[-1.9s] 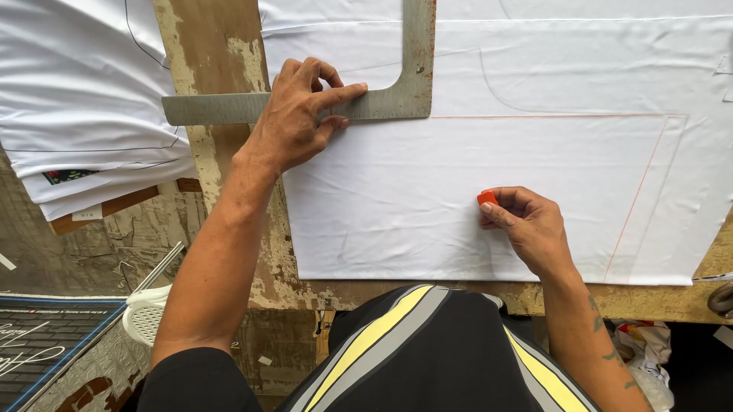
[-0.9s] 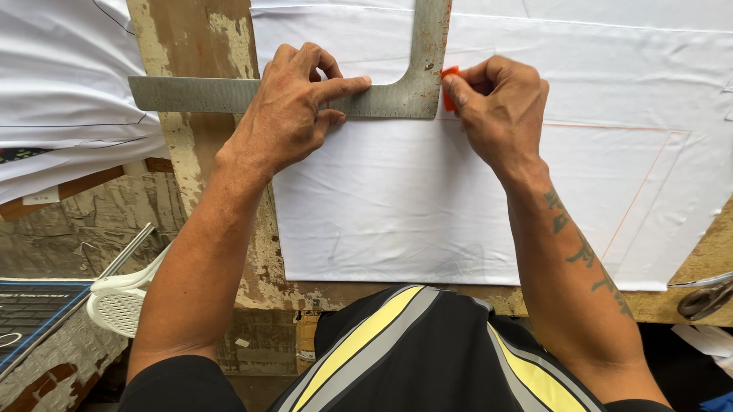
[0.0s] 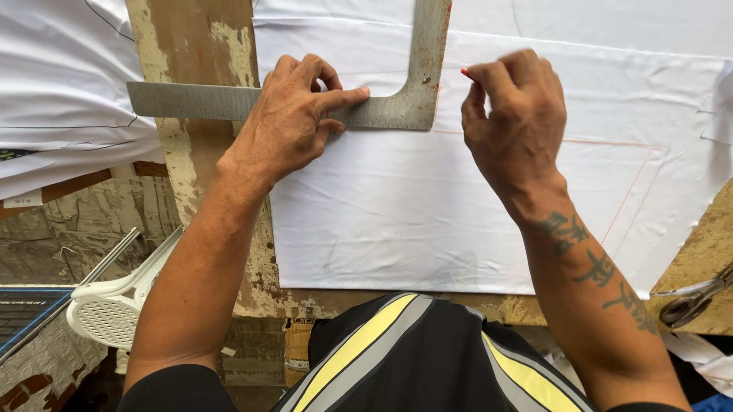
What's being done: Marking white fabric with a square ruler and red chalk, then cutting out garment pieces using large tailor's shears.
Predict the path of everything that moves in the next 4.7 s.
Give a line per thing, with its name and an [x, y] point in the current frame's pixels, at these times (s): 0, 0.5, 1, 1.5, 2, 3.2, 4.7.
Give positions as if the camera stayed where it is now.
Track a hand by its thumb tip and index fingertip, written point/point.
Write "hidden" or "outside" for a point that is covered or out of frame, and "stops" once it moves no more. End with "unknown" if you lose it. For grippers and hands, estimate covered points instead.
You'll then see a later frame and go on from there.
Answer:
metal L-shaped square ruler: [419, 101] [424, 78] [435, 66] [527, 49] [371, 137] [352, 127] [357, 127]
red tailor's chalk: [465, 72] outside hidden hidden hidden [473, 149] [474, 149]
left hand: [340, 128]/[365, 93] [337, 126]/[367, 92] [340, 132]/[363, 110] [338, 141]/[222, 95] [240, 191]/[230, 162] [234, 177]/[219, 150] [242, 178]/[224, 149]
right hand: [483, 82]/[472, 74] [462, 4]/[477, 23] outside [648, 90]/[564, 141] [433, 157]/[459, 172] [430, 133]/[457, 149] [433, 133]/[457, 147]

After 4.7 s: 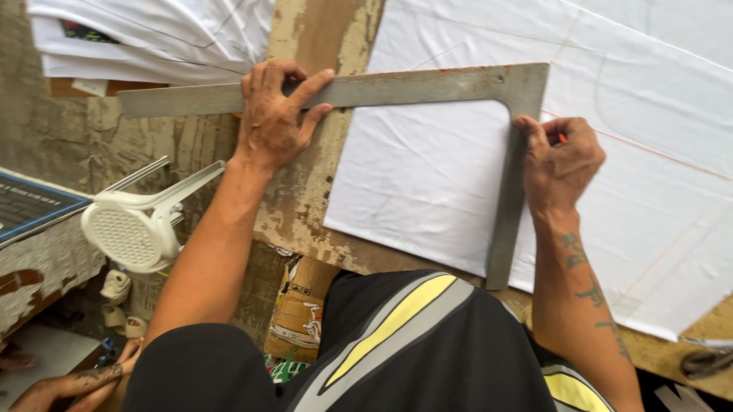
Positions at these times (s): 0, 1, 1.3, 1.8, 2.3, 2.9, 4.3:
metal L-shaped square ruler: [458, 85] [459, 85] [442, 82] [477, 81] [493, 78] [446, 79] outside
red tailor's chalk: [561, 138] [566, 138] [480, 55] [363, 69] [370, 57] [460, 63] hidden
left hand: [332, 106]/[328, 71] [452, 150]/[437, 98] [453, 147]/[436, 96] [446, 150]/[428, 102] [447, 148]/[428, 105] [446, 147]/[435, 94] [639, 307]/[659, 287]
right hand: [524, 114]/[543, 134] [520, 119]/[540, 131] [482, 70]/[478, 34] [372, 66]/[361, 69] [396, 59]/[376, 60] [490, 68]/[464, 63] outside

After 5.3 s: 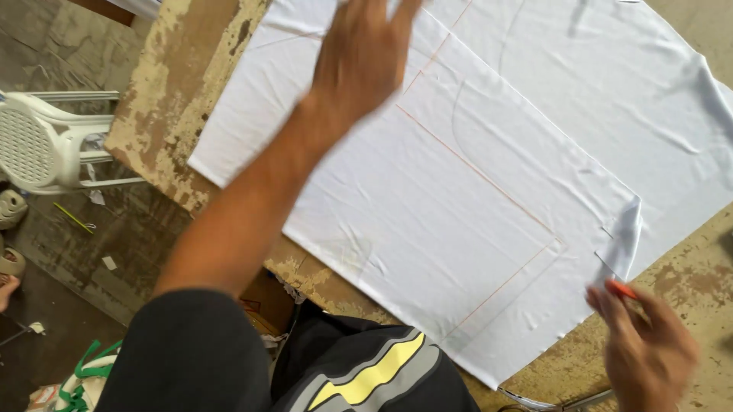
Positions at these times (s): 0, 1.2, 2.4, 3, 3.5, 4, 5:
red tailor's chalk: [621, 288] [433, 116] [644, 352] [659, 358] stops
large tailor's shears: [576, 403] [576, 403] [576, 403] outside outside [408, 377] [447, 356]
right hand: [597, 294]/[607, 283] [436, 123]/[447, 120] [656, 360]/[659, 379] outside outside [361, 394]/[399, 378] [394, 361]/[432, 354]

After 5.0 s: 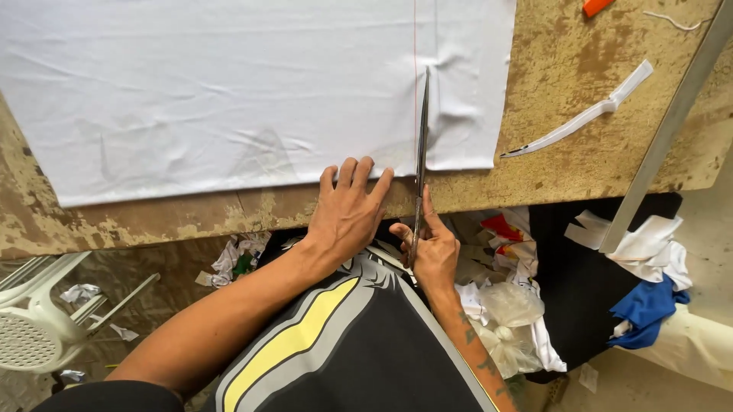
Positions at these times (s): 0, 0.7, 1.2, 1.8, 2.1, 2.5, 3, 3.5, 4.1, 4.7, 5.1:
large tailor's shears: [420, 177] [426, 104] [429, 33] outside outside outside [520, 246] [580, 87] [582, 8] [565, 14] [543, 1]
long white fabric offcut: [467, 103] [467, 103] [467, 103] [467, 103] [467, 103] [480, 33] hidden hidden hidden hidden hidden
left hand: [381, 209]/[388, 171] [383, 210]/[387, 173] [382, 206]/[386, 177] [397, 208]/[386, 181] [403, 194]/[387, 182] [390, 181]/[384, 154] [304, 173]/[242, 101] [335, 134]/[300, 108] [431, 43]/[415, 48] [417, 29]/[413, 43] [436, 41]/[422, 36]
right hand: [389, 224]/[420, 193] [401, 147]/[430, 123] [399, 73]/[433, 59] outside outside outside [490, 295]/[533, 259] [585, 151]/[593, 86] [645, 62]/[591, 8] [629, 53]/[566, 14] [613, 36]/[548, 2]

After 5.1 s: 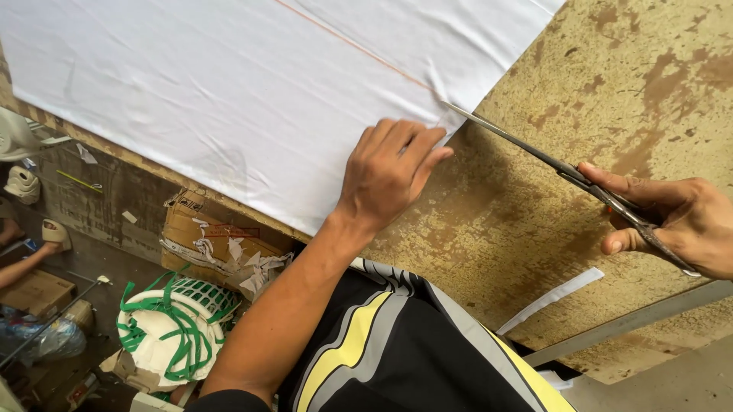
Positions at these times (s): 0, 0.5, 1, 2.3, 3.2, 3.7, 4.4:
large tailor's shears: [573, 176] [543, 161] [523, 152] [416, 87] [338, 103] [293, 107] [242, 85]
left hand: [446, 149]/[437, 135] [394, 194]/[400, 170] [387, 190]/[403, 170] [381, 202]/[379, 164] [242, 239]/[263, 230] outside outside
right hand: [604, 252]/[584, 172] [569, 234]/[553, 151] [552, 232]/[544, 149] [433, 170]/[433, 74] [328, 189]/[350, 105] [262, 180]/[306, 118] [191, 149]/[250, 98]

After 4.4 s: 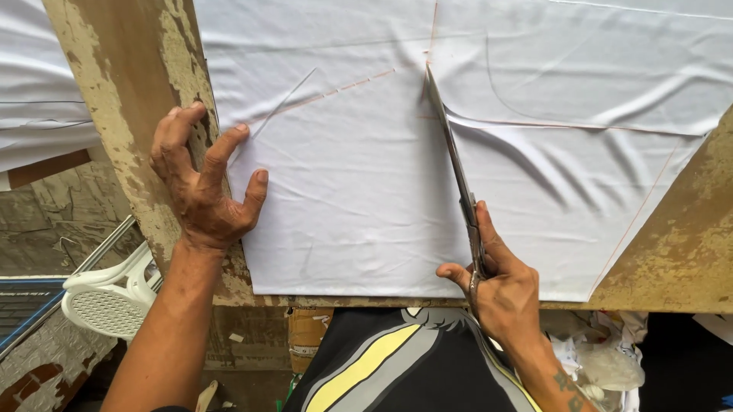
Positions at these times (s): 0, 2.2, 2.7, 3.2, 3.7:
large tailor's shears: [466, 200] [558, 8] [474, 30] [412, 45] [514, 218]
wide white fabric offcut: [504, 74] [504, 74] [504, 74] [504, 74] [465, 53]
left hand: [263, 168]/[243, 131] [284, 82]/[270, 60] [270, 113]/[255, 97] unknown
right hand: [440, 274]/[482, 208] [703, 44]/outside [557, 44]/[470, 18] [485, 82]/[400, 24] [533, 296]/[540, 219]

